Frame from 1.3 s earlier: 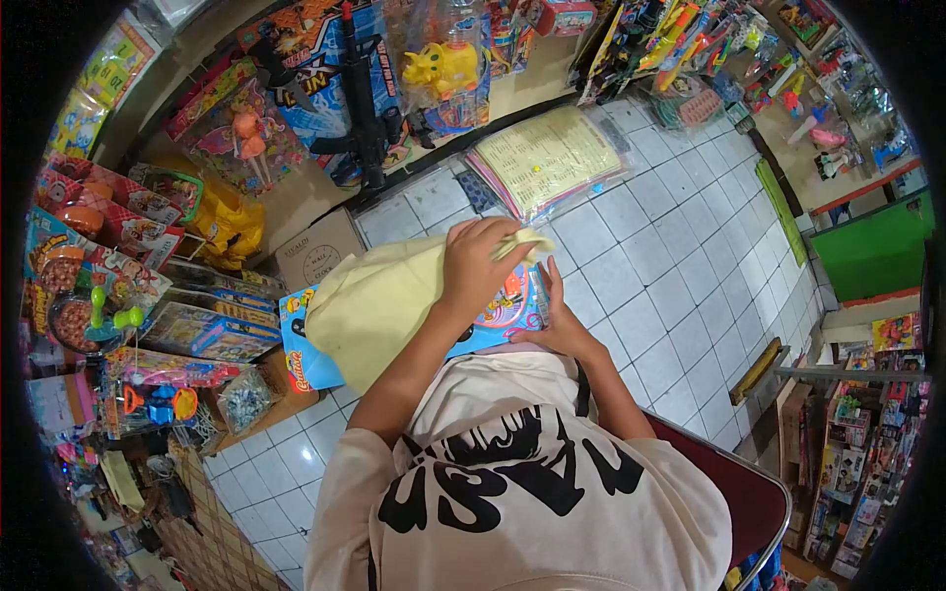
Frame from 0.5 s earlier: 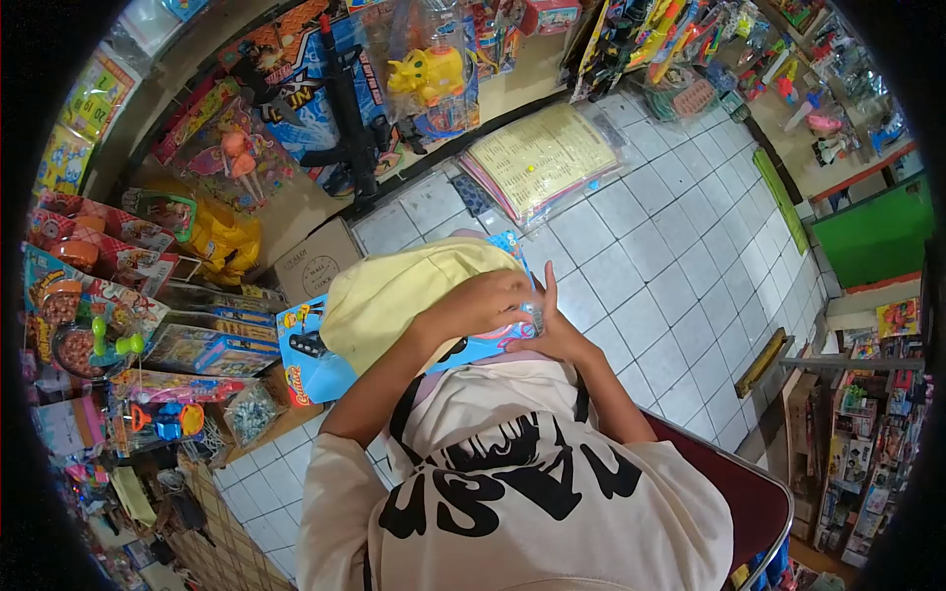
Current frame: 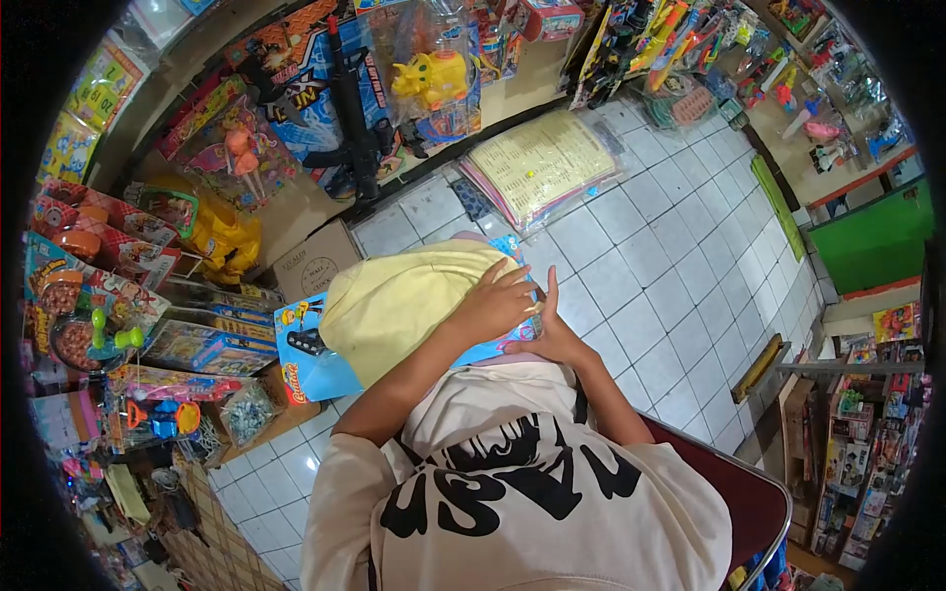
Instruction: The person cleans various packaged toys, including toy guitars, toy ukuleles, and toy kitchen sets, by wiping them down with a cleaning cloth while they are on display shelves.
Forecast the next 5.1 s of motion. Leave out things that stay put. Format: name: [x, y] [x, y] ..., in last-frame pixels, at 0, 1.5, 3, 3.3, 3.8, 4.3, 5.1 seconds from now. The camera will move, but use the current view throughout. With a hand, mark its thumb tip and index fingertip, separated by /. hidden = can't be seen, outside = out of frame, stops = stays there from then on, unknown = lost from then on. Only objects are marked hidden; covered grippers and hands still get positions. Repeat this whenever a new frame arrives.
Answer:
pale yellow cleaning cloth: [402, 300] [360, 313] [359, 308] [338, 333] [348, 320] [287, 393] [285, 149]
left hand: [526, 316]/[528, 308] [365, 362]/[348, 327] [405, 328]/[394, 308] [324, 333]/[319, 335] [359, 346]/[345, 333] [248, 381]/[253, 381] [208, 105]/[222, 103]
right hand: [507, 350]/[556, 269] [504, 353]/[538, 264] [505, 353]/[539, 268] [502, 350]/[530, 264] [504, 345]/[530, 263] [507, 345]/[535, 260] [281, 79]/[278, 82]

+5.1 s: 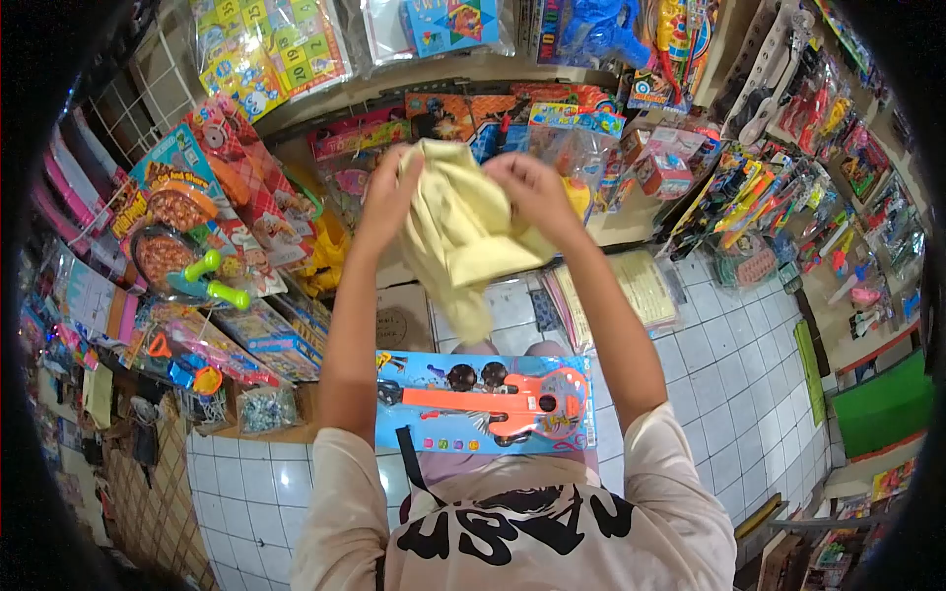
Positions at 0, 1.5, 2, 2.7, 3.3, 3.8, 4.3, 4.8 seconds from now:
pale yellow cleaning cloth: [458, 225] [478, 190] [460, 153] [488, 129] [478, 180] stops
orange toy guitar on blue card: [476, 402] [476, 402] [476, 402] [476, 402] [476, 402] [476, 391] [571, 312] [726, 213]
left hand: [422, 156]/[424, 157] [462, 212]/[453, 195] [405, 137]/[402, 126] [420, 89]/[418, 86] [416, 189]/[418, 189] [378, 370]/[367, 359] [430, 255]/[472, 201] [731, 147]/[726, 143]
right hand: [491, 173]/[483, 172] [512, 173]/[514, 161] [531, 106]/[531, 102] [548, 73]/[547, 69] [504, 216]/[510, 194] [460, 356]/[468, 352] [606, 289]/[599, 278] [760, 230]/[755, 222]

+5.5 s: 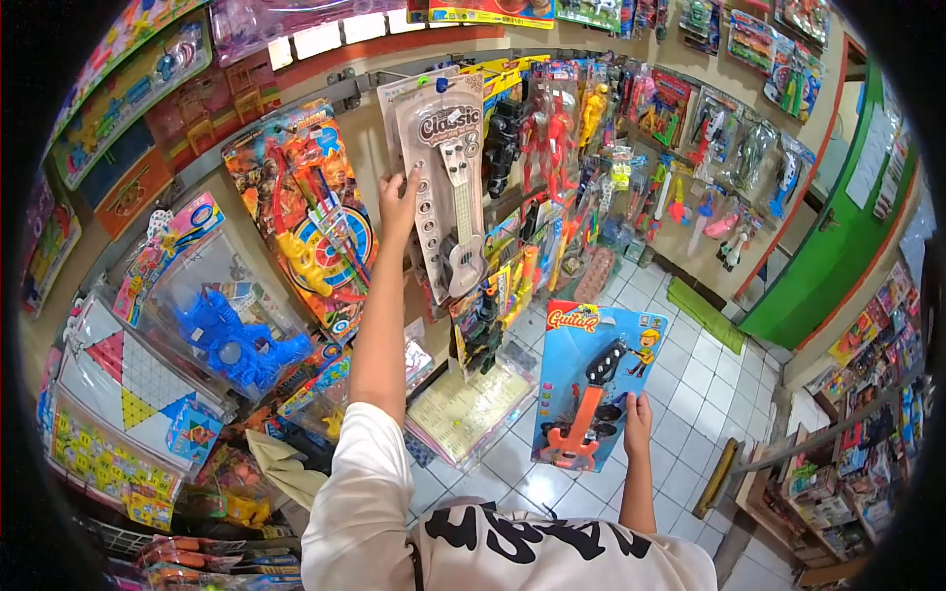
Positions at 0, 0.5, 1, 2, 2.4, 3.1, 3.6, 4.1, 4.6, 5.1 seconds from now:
orange toy guitar on blue card: [594, 390] [572, 326] [585, 298] [596, 298] [579, 288] [583, 212] [486, 187] [455, 182] [411, 160] [398, 150]
Classic toy ukulele pack with blue tab: [451, 192] [453, 195] [463, 197] [422, 202] [433, 206] [381, 309] [339, 416] [352, 402] [351, 387] [396, 330]
Classic toy ukulele pack with green tab: [414, 177] [424, 186] [424, 195] [438, 168] [450, 173] [359, 235] [325, 348] [347, 344] [371, 340] [414, 278]
left hand: [418, 173]/[409, 174] [417, 168]/[412, 164] [428, 174]/[422, 170] [390, 175]/[395, 172] [401, 178]/[405, 177] [317, 269]/[328, 250] [285, 395]/[285, 372] [303, 386]/[301, 371] [317, 374]/[312, 363] [360, 329]/[353, 320]
right hand: [629, 395]/[622, 388] [610, 330]/[601, 326] [616, 297]/[607, 292] [624, 300]/[615, 296] [606, 292]/[597, 288] [610, 205]/[602, 207] [503, 159]/[490, 164] [474, 152]/[463, 158] [433, 135]/[426, 142] [416, 148]/[421, 145]

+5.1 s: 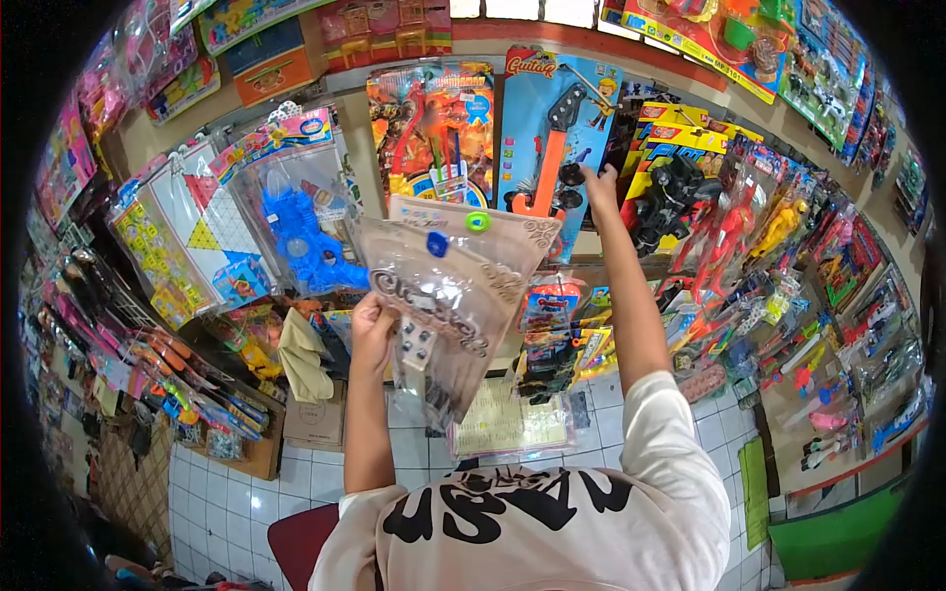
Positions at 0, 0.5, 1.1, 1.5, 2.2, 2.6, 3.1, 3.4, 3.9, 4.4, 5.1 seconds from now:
orange toy guitar on blue card: [556, 154] [519, 113] stops
Classic toy ukulele pack with blue tab: [430, 325] [497, 350] [489, 354] [569, 351] [646, 297] [654, 295] [608, 240] [589, 201] [564, 179] [533, 162] [520, 167]
Classic toy ukulele pack with green tab: [488, 288] [534, 299] [622, 303] [666, 344] [671, 402] [662, 404] [662, 407] [663, 409] [626, 256] [591, 237] [570, 192]
left hand: [395, 304]/[396, 292] [442, 293]/[450, 284] [419, 274]/[427, 265] [481, 244]/[487, 235] [561, 190]/[564, 186] [559, 190]/[561, 183] [538, 160]/[540, 156] [531, 141]/[533, 139] [533, 139]/[535, 140] [537, 142]/[542, 147] [516, 222]/[513, 211]
right hand: [579, 161]/[590, 161] [552, 295]/[542, 276] [675, 286]/[663, 290] [708, 350]/[700, 344] [711, 414]/[703, 408] [700, 415]/[692, 412] [697, 421]/[689, 416] [701, 417]/[693, 414] [680, 239]/[671, 231] [643, 198]/[633, 200] [608, 163]/[599, 164]

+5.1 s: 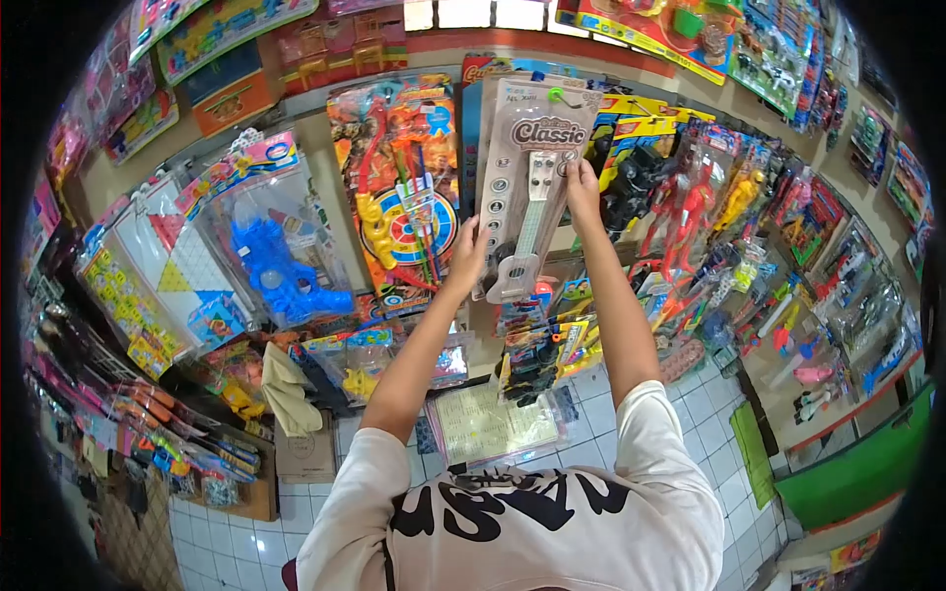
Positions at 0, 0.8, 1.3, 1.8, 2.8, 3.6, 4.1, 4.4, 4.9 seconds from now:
colorful toy food set pack: [653, 27] [653, 27] [653, 27] [653, 27] [653, 27] outside outside [772, 21] [541, 310]
left hand: [486, 228]/[480, 217] [519, 388]/[462, 332] [526, 472]/[479, 422] [540, 495]/[497, 439] [435, 509]/[394, 479] [436, 414]/[412, 389] [436, 421]/[417, 394] [421, 443]/[405, 419] [304, 393]/[327, 367]
right hand: [569, 160]/[561, 162] [517, 383]/[560, 334] [523, 471]/[553, 417] [537, 494]/[576, 441] [619, 285]/[617, 287] [673, 38]/[670, 36] [693, 39]/[698, 43] [741, 113]/[737, 100] [621, 441]/[632, 405]

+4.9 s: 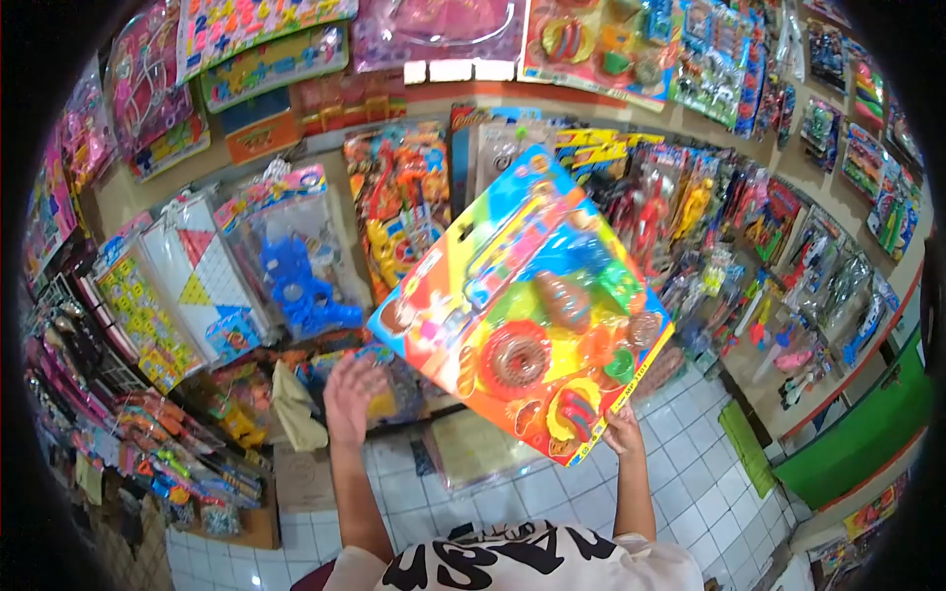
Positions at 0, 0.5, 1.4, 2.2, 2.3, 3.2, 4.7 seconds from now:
colorful toy food set pack: [525, 307] [380, 442] [289, 477] [309, 526] [312, 540] [308, 551] [323, 546]
left hand: [333, 377]/[353, 356] [301, 484]/[300, 467] [265, 550]/[260, 541] [267, 550]/[271, 536] [271, 566]/[274, 550] [280, 537]/[270, 527] [276, 402]/[271, 391]
right hand: [606, 412]/[611, 383] [503, 463]/[493, 440] [355, 462]/[349, 453] [368, 534]/[371, 506] [369, 549]/[373, 519] [298, 431]/[309, 416] [302, 446]/[308, 434]

